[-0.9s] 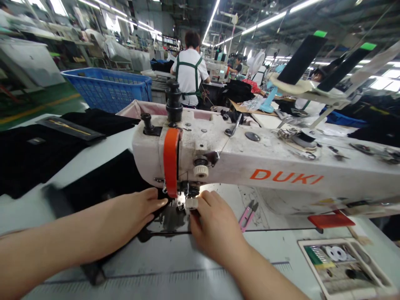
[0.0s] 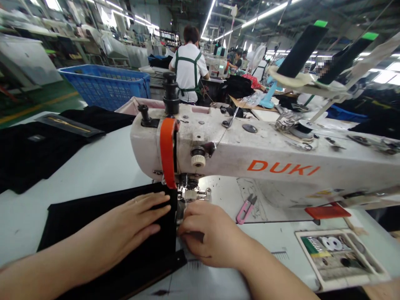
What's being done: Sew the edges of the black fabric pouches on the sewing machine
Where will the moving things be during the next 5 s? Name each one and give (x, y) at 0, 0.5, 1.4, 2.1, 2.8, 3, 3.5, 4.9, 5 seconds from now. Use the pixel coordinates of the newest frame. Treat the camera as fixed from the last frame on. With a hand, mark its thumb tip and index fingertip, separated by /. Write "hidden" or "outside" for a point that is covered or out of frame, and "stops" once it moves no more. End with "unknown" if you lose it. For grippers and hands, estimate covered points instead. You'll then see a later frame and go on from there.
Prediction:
black fabric pouch with zipper band: (112, 242) (105, 236) (117, 183) (117, 184) (121, 175) (120, 175) (121, 176) hidden hidden
left hand: (155, 226)/(173, 210) (158, 280)/(175, 245) (165, 208)/(175, 201) (169, 204)/(174, 207) (170, 192)/(174, 195) (170, 193)/(174, 196) (168, 193)/(175, 195) outside outside
right hand: (184, 235)/(177, 240) (186, 239)/(177, 246) (191, 211)/(178, 206) (181, 211)/(176, 214) (189, 205)/(180, 209) (188, 206)/(178, 204) (188, 206)/(179, 207) (176, 238)/(162, 238) (173, 243)/(156, 239)

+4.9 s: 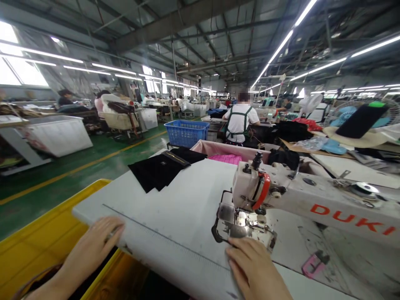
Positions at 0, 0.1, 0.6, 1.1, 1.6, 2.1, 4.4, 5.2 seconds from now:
black fabric pouch with zipper band: (166, 164) (166, 164) (167, 164) (185, 226) (199, 264) (203, 271) (199, 229) (196, 230)
left hand: (124, 230)/(126, 227) (146, 201)/(146, 200) (164, 165)/(160, 164) (201, 236)/(204, 218) (207, 246)/(211, 234) (205, 252)/(203, 242) unknown
right hand: (237, 260)/(225, 254) (235, 263)/(221, 252) (235, 258)/(224, 252) (223, 261)/(222, 255) (231, 275)/(230, 273) (237, 286)/(236, 288) (232, 236)/(231, 239) (235, 242)/(230, 245)

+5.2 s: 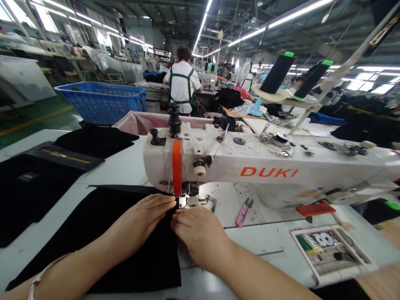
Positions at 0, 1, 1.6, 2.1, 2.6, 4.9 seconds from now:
black fabric pouch with zipper band: (119, 242) (113, 229) (113, 233) (115, 234) (119, 217) (123, 172)
left hand: (162, 214)/(175, 204) (143, 276)/(166, 244) (146, 254)/(161, 232) (141, 272)/(176, 247) (142, 257)/(177, 241) (163, 193)/(178, 196)
right hand: (175, 230)/(171, 234) (203, 225)/(190, 217) (167, 296)/(178, 285) (167, 288)/(172, 295) (171, 268)/(170, 272) (180, 227)/(176, 218)

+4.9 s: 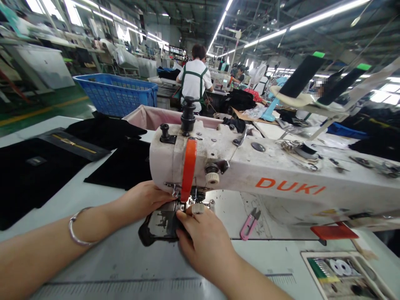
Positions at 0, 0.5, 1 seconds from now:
black fabric pouch with zipper band: (128, 167) (108, 181) (101, 208)
left hand: (166, 192)/(180, 196) (154, 197)/(175, 203) (136, 226)/(168, 209)
right hand: (181, 230)/(176, 220) (190, 223)/(183, 222) (197, 216)/(194, 218)

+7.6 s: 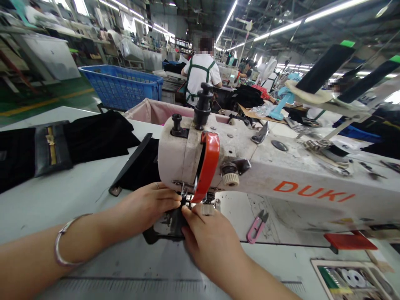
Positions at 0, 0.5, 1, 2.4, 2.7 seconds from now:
black fabric pouch with zipper band: (143, 171) (143, 165) hidden (114, 236) (117, 214)
left hand: (170, 201)/(182, 207) (171, 186)/(179, 190) unknown
right hand: (187, 227)/(181, 213) (191, 221)/(184, 218) (204, 214)/(199, 214) (192, 243)/(178, 242) (194, 232)/(179, 223)

